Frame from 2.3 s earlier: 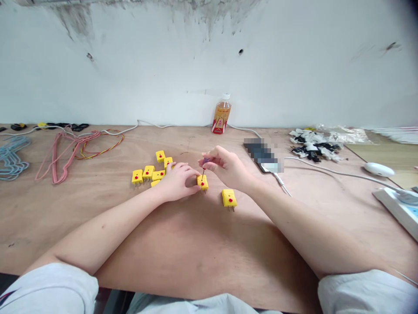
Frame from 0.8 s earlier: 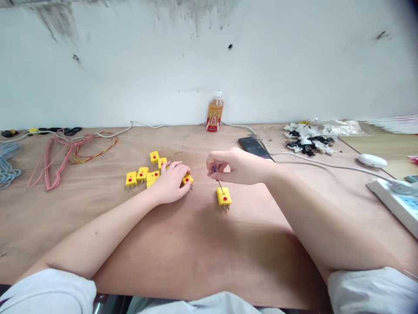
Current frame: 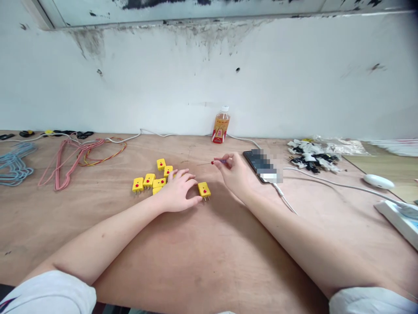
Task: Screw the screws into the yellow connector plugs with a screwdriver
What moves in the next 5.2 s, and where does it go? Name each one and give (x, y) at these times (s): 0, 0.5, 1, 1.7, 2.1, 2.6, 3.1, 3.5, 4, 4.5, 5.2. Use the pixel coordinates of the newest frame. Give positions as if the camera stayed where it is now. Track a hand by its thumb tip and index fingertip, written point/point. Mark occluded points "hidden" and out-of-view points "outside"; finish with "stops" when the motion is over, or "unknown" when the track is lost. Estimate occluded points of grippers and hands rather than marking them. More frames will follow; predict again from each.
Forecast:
small purple-handled screwdriver: (215, 162) (203, 166) (205, 164) (221, 159) (223, 165) (217, 167) (214, 168) stops
left hand: (199, 198)/(199, 186) (203, 201)/(201, 190) (203, 197)/(200, 189) (196, 188)/(196, 185) stops
right hand: (216, 159)/(224, 160) (206, 170)/(202, 168) (208, 165)/(207, 164) (227, 154)/(229, 154) (229, 151)/(230, 157) (221, 155)/(222, 159) (220, 157)/(220, 160) (216, 161)/(215, 162) (216, 160)/(216, 163) (215, 161)/(215, 163) (219, 159)/(220, 163)

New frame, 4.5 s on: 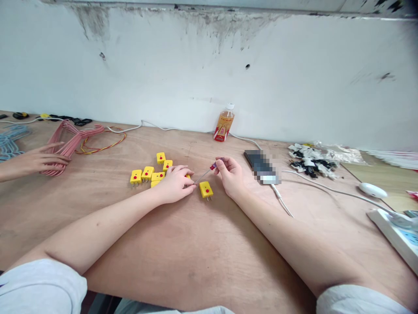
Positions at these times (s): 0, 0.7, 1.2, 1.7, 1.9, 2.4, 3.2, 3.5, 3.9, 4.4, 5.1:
right hand: (216, 159)/(216, 161) (220, 157)/(220, 161) (219, 157)/(219, 161) (218, 158)/(218, 162) (217, 158)/(217, 161) (217, 158)/(218, 163) (209, 169)/(217, 157) (216, 167)/(225, 153) (210, 173)/(217, 158) (209, 174)/(216, 159) (208, 175)/(213, 159)

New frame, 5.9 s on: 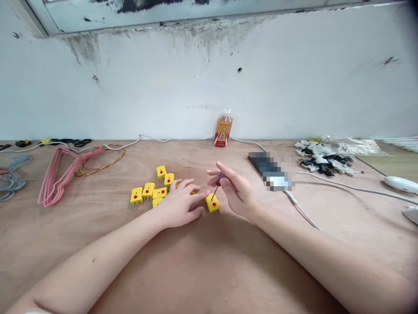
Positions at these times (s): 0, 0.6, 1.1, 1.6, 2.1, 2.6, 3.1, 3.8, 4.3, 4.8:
small purple-handled screwdriver: (218, 183) (217, 182) (213, 183) (217, 183) (217, 183) (218, 185) (218, 194) (220, 198) (220, 195) (238, 173)
left hand: (201, 209)/(209, 196) (201, 207)/(209, 195) (201, 207)/(209, 195) (201, 207)/(210, 195) (204, 209)/(209, 195) (203, 207)/(209, 196) (198, 212)/(209, 198) (205, 213)/(208, 200) (205, 212)/(207, 200) (206, 208)/(206, 183)
right hand: (223, 182)/(216, 165) (218, 181)/(211, 170) (218, 182)/(211, 174) (217, 182)/(214, 175) (217, 179)/(215, 176) (215, 181)/(214, 177) (210, 186)/(210, 181) (210, 186)/(211, 185) (211, 185)/(218, 184) (224, 168)/(224, 160)

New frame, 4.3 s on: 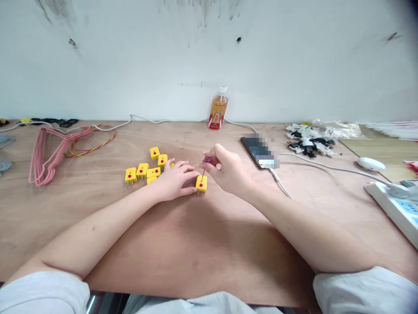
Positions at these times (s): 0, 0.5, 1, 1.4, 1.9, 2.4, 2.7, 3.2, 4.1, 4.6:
small purple-handled screwdriver: (206, 165) (223, 145) (276, 187) stops
yellow connector plug: (201, 183) (228, 156) stops
yellow connector plug: (153, 173) (153, 173) (153, 173) (151, 180) (148, 184) (127, 193) (128, 213) hidden hidden hidden
yellow connector plug: (151, 180) (151, 180) (151, 180) (151, 194) (151, 203) (192, 155) stops
yellow connector plug: hidden hidden (164, 188) (164, 188) (164, 188) (164, 188) (164, 188) (165, 188) (204, 164) (199, 154)
yellow connector plug: hidden hidden (169, 169) (169, 169) (169, 169) (169, 169) (169, 169) (169, 171) (213, 166) (207, 156)
left hand: (197, 190)/(199, 179) (198, 185)/(198, 163) (159, 172)/(153, 154) (151, 185)/(152, 173) (152, 185)/(153, 176) (135, 196)/(138, 188) (141, 212)/(140, 196) (168, 195)/(164, 178) (205, 165)/(202, 159) (200, 152)/(196, 142)
right hand: (202, 164)/(209, 163) (216, 149)/(216, 141) (217, 164)/(216, 161) (194, 182)/(190, 177) (196, 182)/(191, 175) (197, 181)/(191, 177) (201, 178)/(192, 172) (172, 179)/(166, 168) (210, 171)/(210, 162) (209, 155)/(205, 148)

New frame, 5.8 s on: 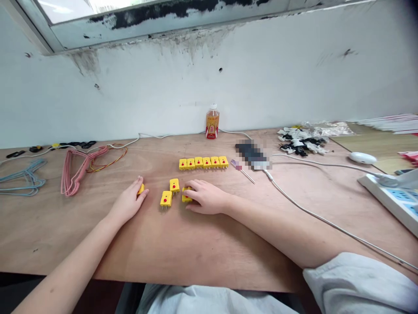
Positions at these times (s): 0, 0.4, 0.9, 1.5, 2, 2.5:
yellow connector plug: (223, 161) (223, 161) (223, 161) (226, 176) hidden hidden
yellow connector plug: (166, 199) (166, 199) (181, 193) (183, 191) (188, 187) hidden
yellow connector plug: (174, 185) (175, 185) (188, 191) (192, 188) (195, 185) (195, 174)
yellow connector plug: (186, 196) (190, 194) (196, 191) (203, 187) (203, 186) (203, 177)
left hand: (146, 190)/(144, 178) (171, 204)/(170, 191) (187, 196)/(186, 183) (190, 192)/(193, 183) (196, 189)/(193, 170) (199, 175)/(197, 163)
right hand: (188, 206)/(185, 197) (176, 199)/(168, 184) (190, 203)/(182, 182) (222, 184)/(222, 171) (199, 196)/(198, 175) (199, 183)/(196, 166)

